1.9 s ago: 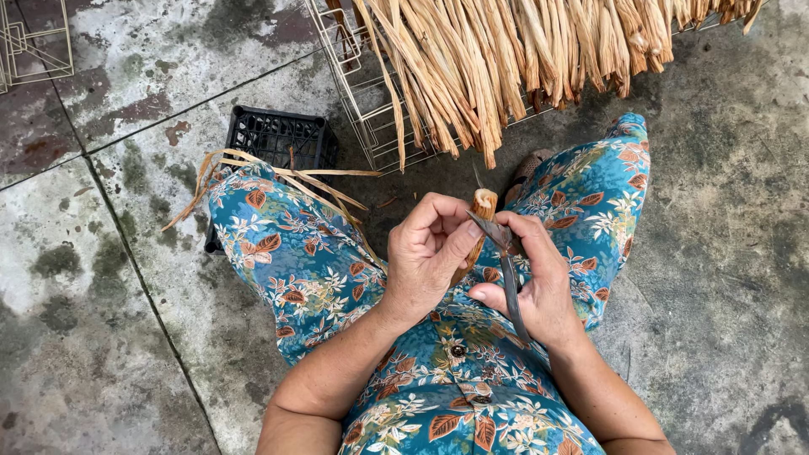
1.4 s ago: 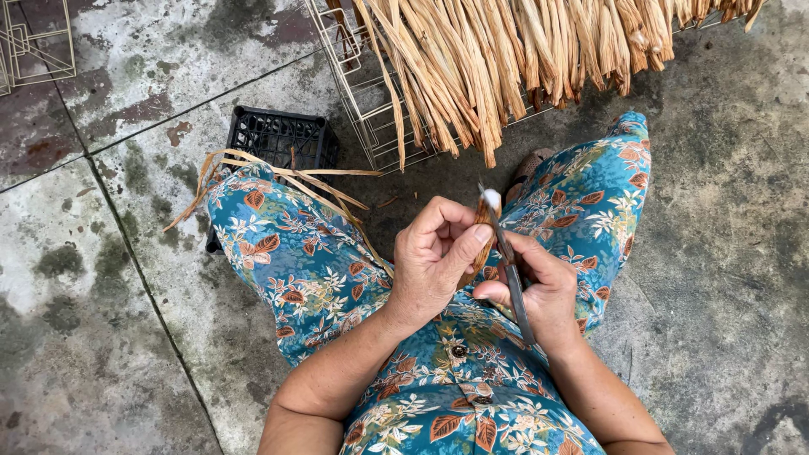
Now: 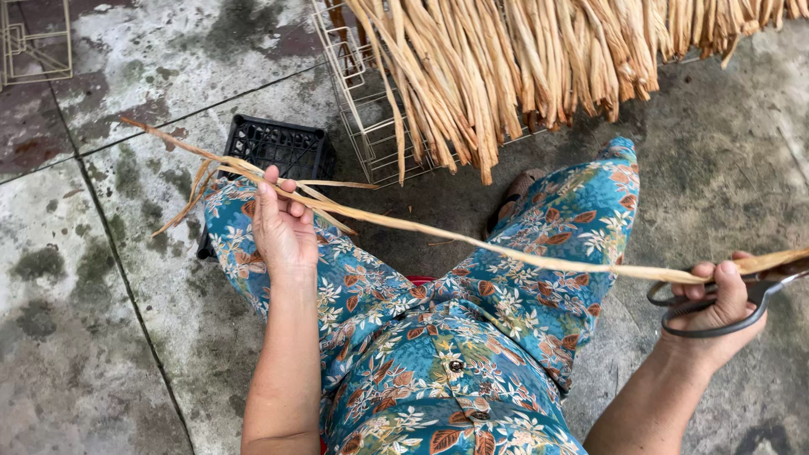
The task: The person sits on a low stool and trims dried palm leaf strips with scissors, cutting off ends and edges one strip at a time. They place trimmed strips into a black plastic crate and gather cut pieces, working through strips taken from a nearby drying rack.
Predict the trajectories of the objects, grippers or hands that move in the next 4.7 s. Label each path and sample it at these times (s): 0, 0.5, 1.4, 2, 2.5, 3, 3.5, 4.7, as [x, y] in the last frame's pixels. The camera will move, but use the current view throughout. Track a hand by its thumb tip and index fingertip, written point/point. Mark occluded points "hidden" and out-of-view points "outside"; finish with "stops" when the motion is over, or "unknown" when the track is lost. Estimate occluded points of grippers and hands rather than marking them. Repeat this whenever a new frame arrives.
large dark-handled scissors: [746, 293] [644, 281] [550, 247] [554, 238] [604, 234] [603, 218] [580, 216] [567, 214]
dried palm leaf strip: [461, 240] [451, 312] [472, 305] [483, 272] [380, 198] [220, 135] [284, 192] [284, 192]
left hand: [260, 186]/[273, 172] [366, 210]/[375, 191] [412, 233]/[418, 218] [458, 260]/[458, 238] [351, 203]/[356, 191] [149, 113]/[157, 110] [366, 165]/[359, 161] outside/[29, 437]
right hand: [720, 271]/[737, 261] [608, 268]/[651, 232] [522, 265]/[541, 235] [556, 258]/[563, 227] [567, 246]/[589, 231] [568, 233]/[591, 217] [552, 227]/[577, 210] [547, 228]/[571, 208]

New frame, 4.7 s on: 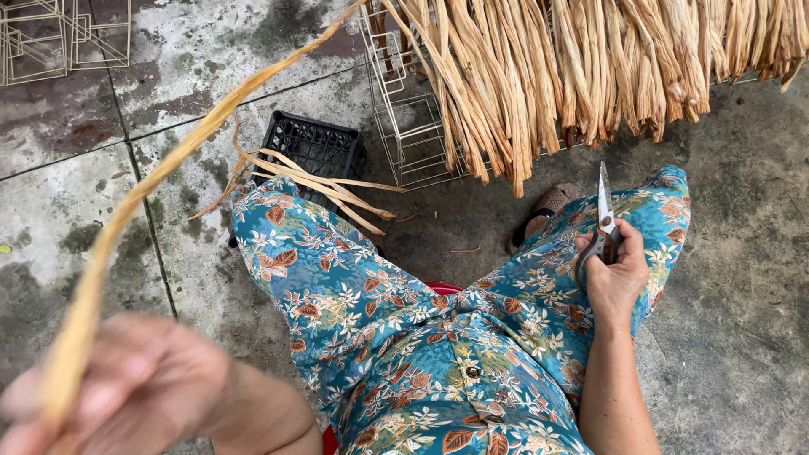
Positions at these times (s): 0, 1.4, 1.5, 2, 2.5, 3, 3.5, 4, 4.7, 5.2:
large dark-handled scissors: [604, 227] [518, 282] [517, 281] [515, 283] [663, 292] [738, 338] [751, 324] [537, 279] [541, 279] [540, 291]
dried palm leaf strip: [158, 174] [498, 259] [496, 265] [510, 264] [560, 289] [493, 246] [439, 300] [473, 311] [452, 309] [431, 270]
left hand: [66, 420]/[101, 387] [497, 248]/[493, 235] [497, 249]/[493, 236] [502, 262]/[499, 248] [471, 241]/[496, 248] [336, 184]/[348, 170] [360, 190]/[366, 169] [464, 266]/[473, 249] [380, 200]/[398, 190] [290, 179]/[304, 159]
right hand: [582, 240]/[609, 221] [486, 321]/[517, 249] [485, 320]/[517, 252] [487, 296]/[507, 255] [608, 305]/[625, 274] [724, 315]/[748, 303] [714, 307]/[768, 297] [512, 321]/[530, 255] [536, 302]/[549, 271] [533, 309]/[540, 282]

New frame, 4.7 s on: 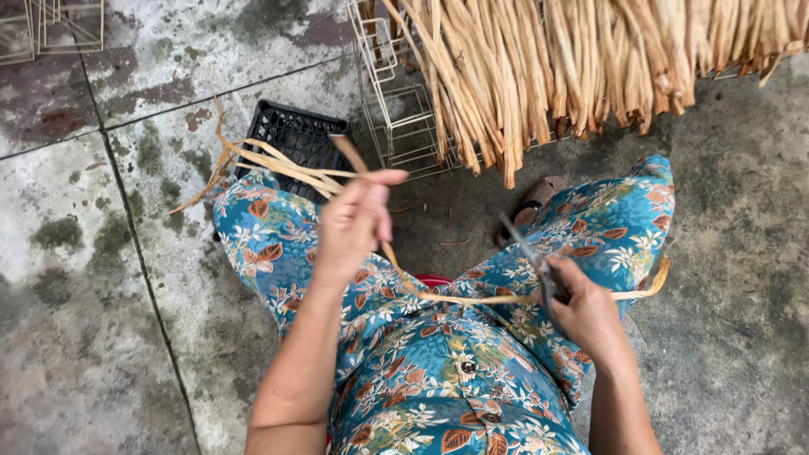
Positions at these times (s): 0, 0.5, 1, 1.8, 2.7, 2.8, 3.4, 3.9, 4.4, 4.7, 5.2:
large dark-handled scissors: [541, 270] [539, 283] [504, 219] [502, 229] [496, 225] [499, 227] [505, 231] [566, 217] [673, 210] [622, 215] [524, 264]
dried palm leaf strip: [461, 301] [432, 262] [490, 247] [118, 114] [283, 160] [283, 160] hidden hidden hidden hidden hidden
dried palm leaf strip: hidden hidden hidden hidden hidden hidden hidden [534, 144] [584, 235] [535, 244] [495, 255]
left hand: [381, 188]/[400, 178] [284, 168]/[297, 146] [436, 221]/[459, 219] [197, 122]/[121, 104] [384, 119]/[383, 114] [417, 115]/[421, 108] [452, 94]/[454, 89] [521, 156]/[524, 159] [567, 244]/[565, 234] [545, 235]/[546, 221] [494, 237]/[499, 228]
right hand: [536, 294]/[549, 262] [532, 301]/[539, 273] [493, 244]/[503, 216] [487, 243]/[493, 225] [483, 244]/[490, 227] [483, 244]/[491, 226] [490, 244]/[495, 226] [540, 228]/[552, 210] [609, 216]/[648, 192] [561, 236]/[597, 197] [482, 304]/[526, 239]

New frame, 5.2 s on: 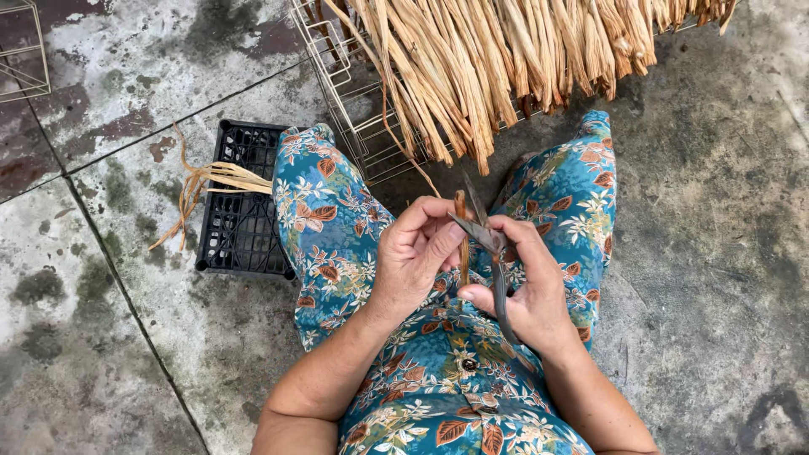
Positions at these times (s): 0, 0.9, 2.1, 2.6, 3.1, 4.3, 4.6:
large dark-handled scissors: [494, 250] [503, 260] [724, 307] [702, 291] [714, 308] [546, 281] [602, 261]
dried palm leaf strip: [463, 246] [480, 251] [557, 303] [556, 314] [527, 279] [481, 306] [487, 294]
left hand: [459, 228]/[463, 218] [476, 244]/[467, 232] [469, 230]/[496, 230] [495, 276]/[498, 308] [411, 188]/[426, 177] [495, 254]/[504, 242] [454, 223]/[421, 168]
right hand: [458, 297]/[494, 224] [462, 305]/[498, 231] [691, 317]/[703, 290] [653, 294]/[675, 276] [665, 313]/[680, 294] [523, 304]/[534, 274] [575, 273]/[574, 254]

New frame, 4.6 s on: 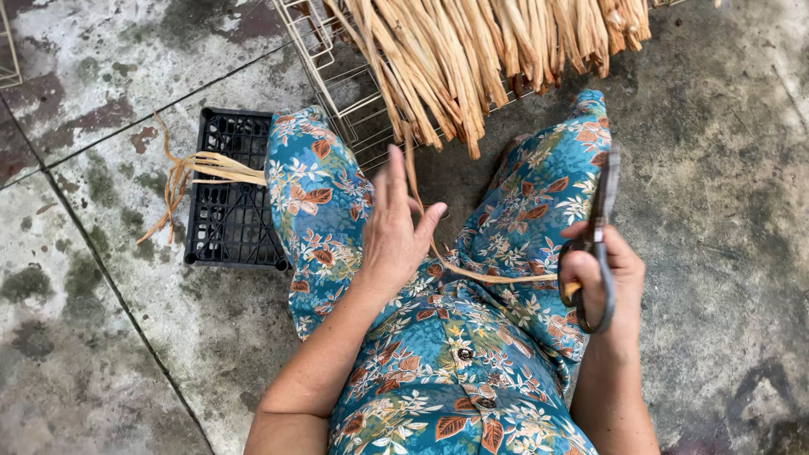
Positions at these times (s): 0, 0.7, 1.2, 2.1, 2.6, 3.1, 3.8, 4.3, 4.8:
large dark-handled scissors: [597, 240] [670, 236] [630, 207] [589, 195] [582, 194] [583, 194] [567, 215] [514, 248] [514, 257]
dried palm leaf strip: [480, 277] [525, 277] [41, 165] [191, 174] hidden hidden hidden hidden hidden
dried palm leaf strip: hidden hidden hidden hidden hidden [275, 23] [333, 238] [358, 264] [385, 270]
left hand: [446, 206]/[410, 149] [499, 302]/[498, 305] outside [235, 140]/[225, 125] [394, 111]/[373, 103] [287, 98]/[286, 70] [439, 203]/[441, 172] [466, 205]/[464, 198] [484, 219]/[482, 208]
right hand: [570, 252]/[568, 234] [734, 242]/[686, 222] [649, 197]/[626, 193] [597, 182]/[579, 180] [578, 188]/[568, 178] [574, 191]/[565, 179] [532, 242]/[548, 186] [472, 293]/[504, 209] [475, 303]/[502, 219]

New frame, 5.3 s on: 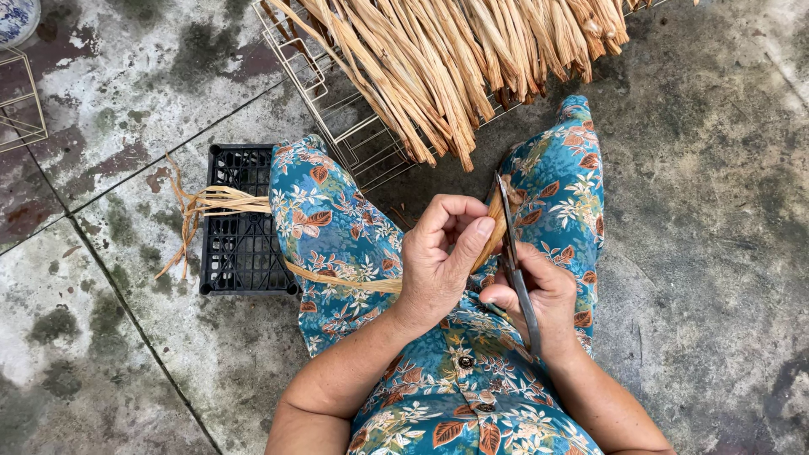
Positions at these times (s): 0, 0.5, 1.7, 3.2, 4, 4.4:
large dark-handled scissors: [513, 263] [576, 241] [738, 245] [587, 230] [599, 223] [609, 219]
dried palm leaf strip: [389, 286] [403, 277] [465, 285] [425, 281] [495, 216] [110, 220]
left hand: [485, 225]/[483, 216] [523, 274]/[521, 260] [302, 191]/[321, 169] [303, 200]/[283, 170] [468, 228]/[473, 224] [15, 187]/[15, 188]
right hand: [481, 299]/[495, 257] [518, 259]/[540, 227] [706, 240]/[752, 232] [556, 244]/[563, 221] [575, 234]/[578, 215] [593, 223]/[594, 213]

